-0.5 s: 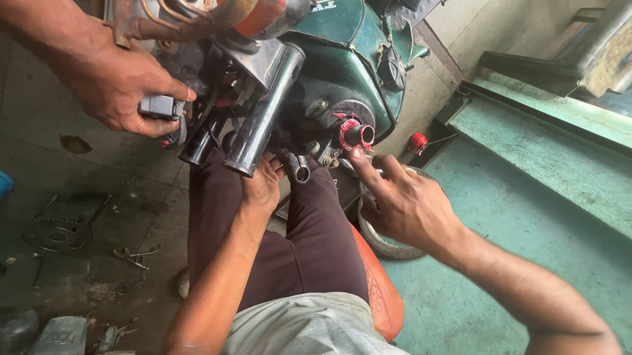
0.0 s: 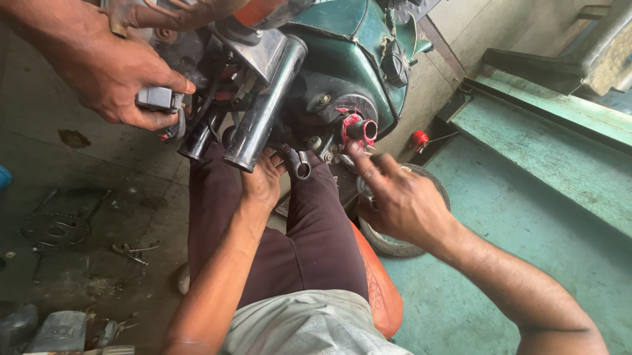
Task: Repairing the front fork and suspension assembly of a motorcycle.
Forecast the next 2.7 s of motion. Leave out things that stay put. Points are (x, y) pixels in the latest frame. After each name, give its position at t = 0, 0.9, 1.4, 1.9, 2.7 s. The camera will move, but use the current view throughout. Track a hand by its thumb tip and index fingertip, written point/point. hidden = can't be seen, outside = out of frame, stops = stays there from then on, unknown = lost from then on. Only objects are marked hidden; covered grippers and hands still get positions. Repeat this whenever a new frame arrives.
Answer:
silver steering stem nut: (364, 185) (383, 131) (381, 136) (381, 131) (382, 140)
left hand: (246, 140)/(272, 146) (264, 138)/(279, 130) (260, 140)/(281, 137) (259, 142)/(276, 159) (264, 143)/(286, 140)
right hand: (362, 210)/(355, 147) (381, 158)/(401, 87) (377, 160)/(396, 89) (369, 153)/(397, 84) (384, 162)/(371, 115)

